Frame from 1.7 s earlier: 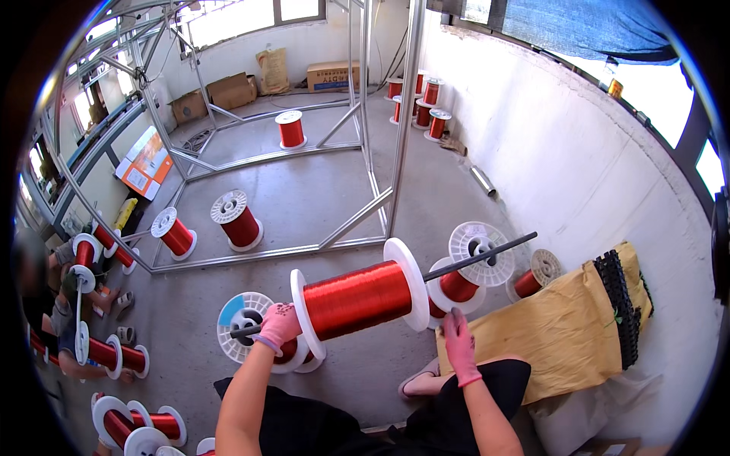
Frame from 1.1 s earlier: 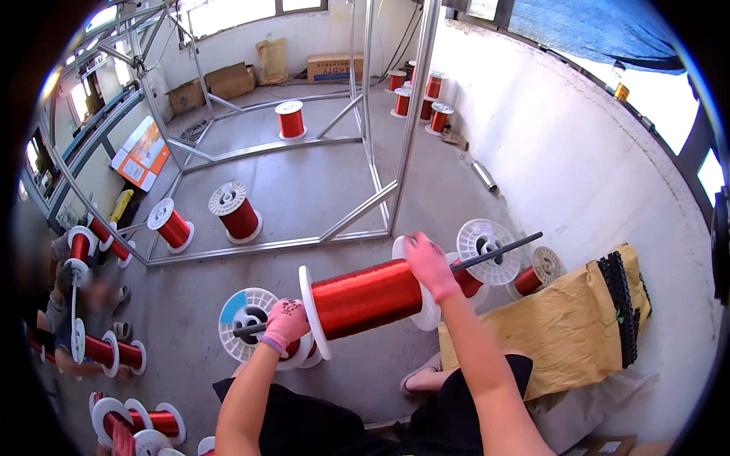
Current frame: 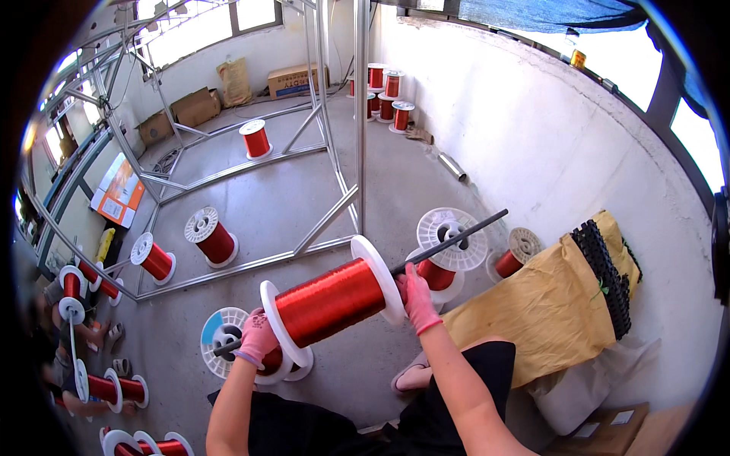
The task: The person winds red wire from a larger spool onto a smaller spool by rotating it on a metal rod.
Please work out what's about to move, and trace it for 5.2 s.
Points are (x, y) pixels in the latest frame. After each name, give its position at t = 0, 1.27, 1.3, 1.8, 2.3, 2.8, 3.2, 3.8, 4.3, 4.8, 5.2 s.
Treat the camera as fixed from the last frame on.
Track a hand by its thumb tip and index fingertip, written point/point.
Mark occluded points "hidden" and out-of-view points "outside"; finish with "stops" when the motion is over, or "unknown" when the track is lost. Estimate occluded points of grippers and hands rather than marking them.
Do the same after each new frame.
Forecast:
long dark metal rod: (415, 260) (405, 257) (406, 259) (404, 258) (426, 245) (405, 259) stops
left hand: (282, 326)/(280, 317) (276, 327)/(273, 328) (276, 329)/(272, 330) (279, 328)/(275, 328) (282, 325)/(278, 322) (278, 324)/(274, 318) (277, 329)/(273, 328) stops
right hand: (410, 262)/(396, 269) (407, 332)/(413, 323) (407, 329)/(412, 321) (409, 334)/(414, 325) (350, 217)/(364, 220) (416, 343)/(420, 332) (407, 345)/(414, 335) (367, 210)/(374, 211) (417, 354)/(423, 343) (411, 346)/(416, 338) (430, 277)/(425, 273)

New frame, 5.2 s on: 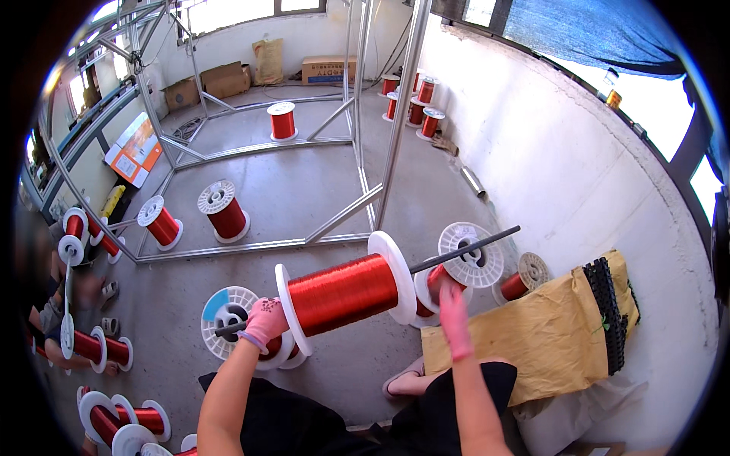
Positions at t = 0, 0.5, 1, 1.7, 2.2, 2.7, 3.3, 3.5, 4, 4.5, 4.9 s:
long dark metal rod: (424, 264) (438, 264) (421, 266) (426, 264) (428, 266) (427, 265) (421, 267) (440, 260) (416, 270) (414, 268) (444, 258)
right hand: (446, 288)/(441, 283) (391, 247)/(392, 238) (407, 350)/(417, 338) (444, 252)/(442, 245) (405, 320)/(419, 302) (416, 346)/(429, 333) (413, 216)/(416, 215) (370, 235)/(384, 233) (415, 335)/(423, 324) (422, 339)/(429, 330) (397, 215)/(404, 217)

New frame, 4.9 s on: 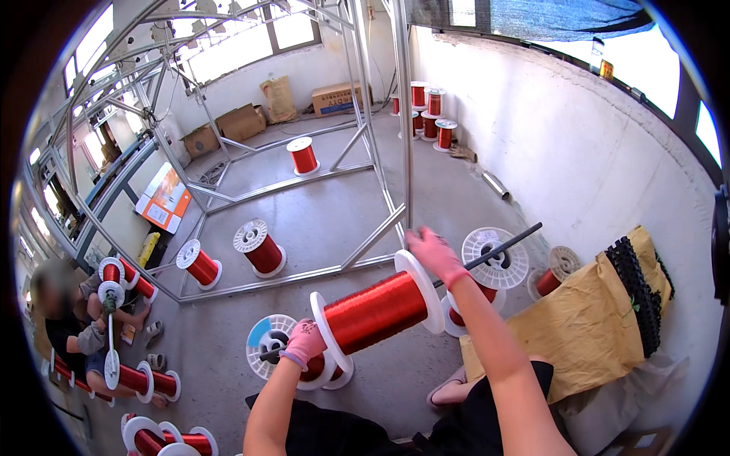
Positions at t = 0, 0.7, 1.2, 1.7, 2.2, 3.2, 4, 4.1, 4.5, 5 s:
long dark metal rod: (470, 266) (450, 277) (451, 277) (465, 271) (451, 278) (471, 266) (456, 277) stops
right hand: (414, 232)/(423, 232) (454, 350)/(462, 340) (460, 328)/(466, 318) (403, 256)/(416, 252) (452, 355)/(466, 341) (398, 248)/(410, 242) (452, 360)/(467, 345) (454, 359)/(468, 344) (439, 219)/(437, 219) (456, 380)/(465, 365)

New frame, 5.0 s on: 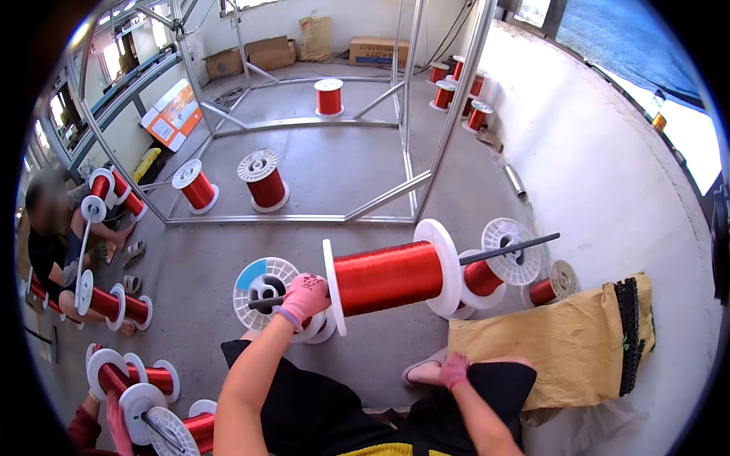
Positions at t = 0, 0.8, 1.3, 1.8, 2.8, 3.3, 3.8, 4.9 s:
white spool of red wire: (388, 278) (392, 279) (391, 282) (392, 281) (384, 283) (371, 275) (378, 276) (383, 279)
long dark metal rod: (471, 259) (476, 260) (489, 258) (473, 264) (480, 260) (447, 262) (461, 261) (464, 263)
left hand: (327, 301)/(318, 299) (332, 297)/(324, 294) (332, 297)/(323, 297) (333, 298)/(324, 296) (322, 295)/(317, 295) (318, 288)/(318, 278) (322, 290)/(319, 277) (322, 289)/(318, 286)
right hand: (441, 364)/(453, 350) (486, 297)/(486, 290) (433, 242)/(440, 230) (449, 329)/(459, 315) (436, 237)/(443, 231) (422, 335)/(430, 326) (486, 281)/(487, 270) (431, 347)/(438, 343)

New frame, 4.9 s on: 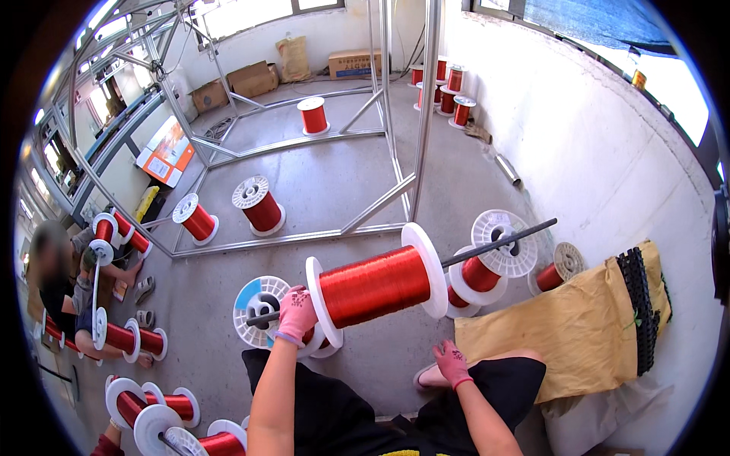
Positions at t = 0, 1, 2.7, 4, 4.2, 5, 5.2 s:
long dark metal rod: (455, 260) (446, 263) (450, 262) (461, 259) (463, 259) (478, 253) (460, 262)
right hand: (435, 349)/(443, 344) (434, 348)/(440, 343) (436, 348)/(451, 336) (445, 334)/(455, 322) (445, 339)/(457, 327) (419, 217)/(427, 220) (436, 293)/(443, 275)

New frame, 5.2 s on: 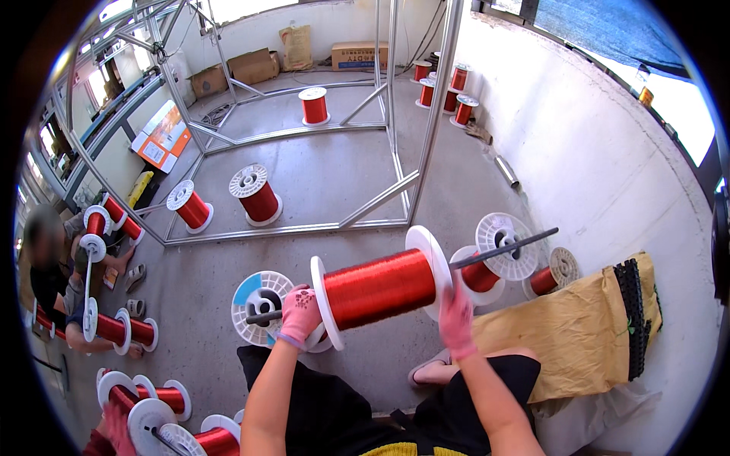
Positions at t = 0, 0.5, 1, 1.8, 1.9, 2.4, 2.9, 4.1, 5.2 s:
white spool of red wire: (380, 288) (379, 286) (380, 286) (392, 285) (391, 284) (387, 284) (385, 282) (383, 277) (379, 273)
long dark metal rod: (463, 263) (463, 262) (457, 265) (498, 251) (487, 254) (468, 260) stops
left hand: (319, 303)/(316, 302) (318, 301)/(315, 299) (319, 300)/(317, 300) (325, 305)/(317, 303) (325, 305)/(316, 303) (324, 306)/(314, 302) (321, 299)/(317, 292) (317, 293)/(311, 289) (314, 291)/(309, 288)
right hand: (440, 293)/(447, 276) (447, 337)/(456, 329) (466, 259)/(468, 251) (450, 227)/(455, 225) (443, 229)/(451, 226) (469, 294)/(468, 286) (436, 309)/(438, 308) (451, 330)/(455, 322) (435, 356)/(440, 345)

